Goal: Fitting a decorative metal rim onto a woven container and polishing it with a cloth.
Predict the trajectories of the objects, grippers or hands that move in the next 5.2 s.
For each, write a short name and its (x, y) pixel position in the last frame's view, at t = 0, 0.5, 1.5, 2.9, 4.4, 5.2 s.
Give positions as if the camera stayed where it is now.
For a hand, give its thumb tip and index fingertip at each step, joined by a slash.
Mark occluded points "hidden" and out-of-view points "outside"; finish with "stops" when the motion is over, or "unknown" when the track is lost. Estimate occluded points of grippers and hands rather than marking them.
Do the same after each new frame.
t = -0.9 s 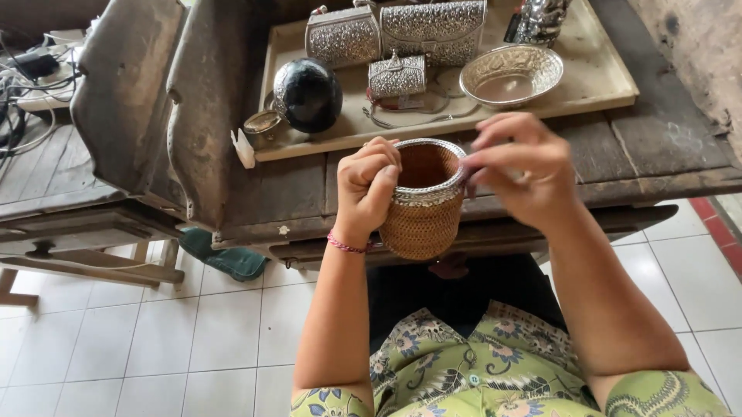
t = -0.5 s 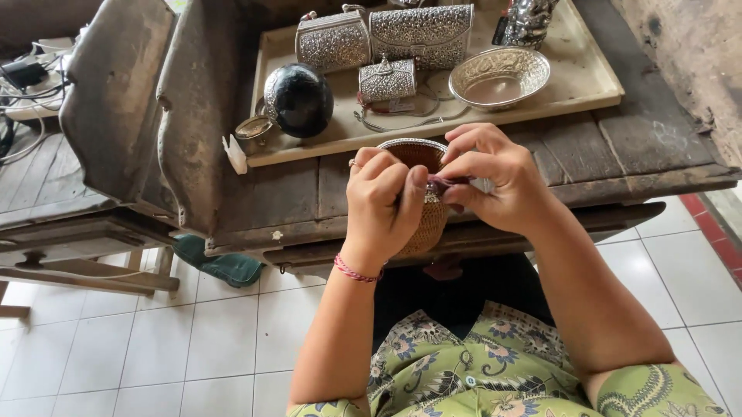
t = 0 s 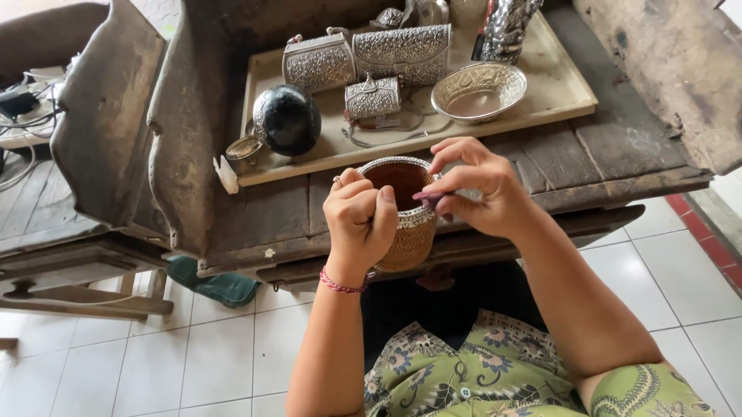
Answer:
woven basket with silver rim: (400, 215) (406, 209) (400, 204) (390, 201) (402, 200) (406, 207)
small purple polishing cloth: (434, 203) (439, 203) (444, 180) (430, 183) (440, 180) (423, 194)
left hand: (386, 186)/(374, 228) (387, 185)/(374, 225) (384, 172)/(370, 209) (363, 161)/(356, 195) (379, 157)/(369, 198) (396, 156)/(388, 202)
right hand: (430, 209)/(426, 191) (436, 211)/(436, 192) (436, 188)/(444, 171) (422, 189)/(419, 173) (433, 191)/(427, 172) (407, 203)/(417, 191)

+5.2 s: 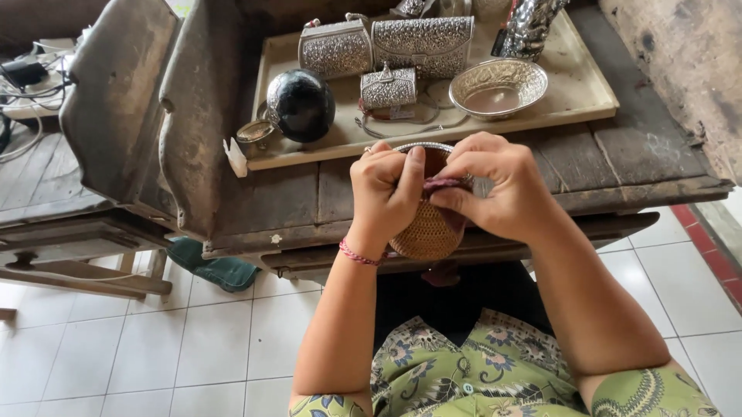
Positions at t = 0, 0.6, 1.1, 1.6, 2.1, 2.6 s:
woven basket with silver rim: (425, 202) (420, 203) (420, 204) (418, 204) (414, 204) (404, 203)
small purple polishing cloth: (444, 189) (448, 191) (447, 194) (457, 187) (452, 180) (429, 201)
left hand: (419, 149)/(407, 195) (412, 155)/(395, 195) (410, 159)/(389, 198) (400, 160)/(381, 198) (387, 154)/(378, 189) (409, 160)/(385, 203)
right hand: (427, 197)/(439, 186) (435, 203)/(445, 189) (438, 201)/(442, 191) (445, 200)/(451, 180) (450, 193)/(444, 178) (411, 215)/(423, 195)

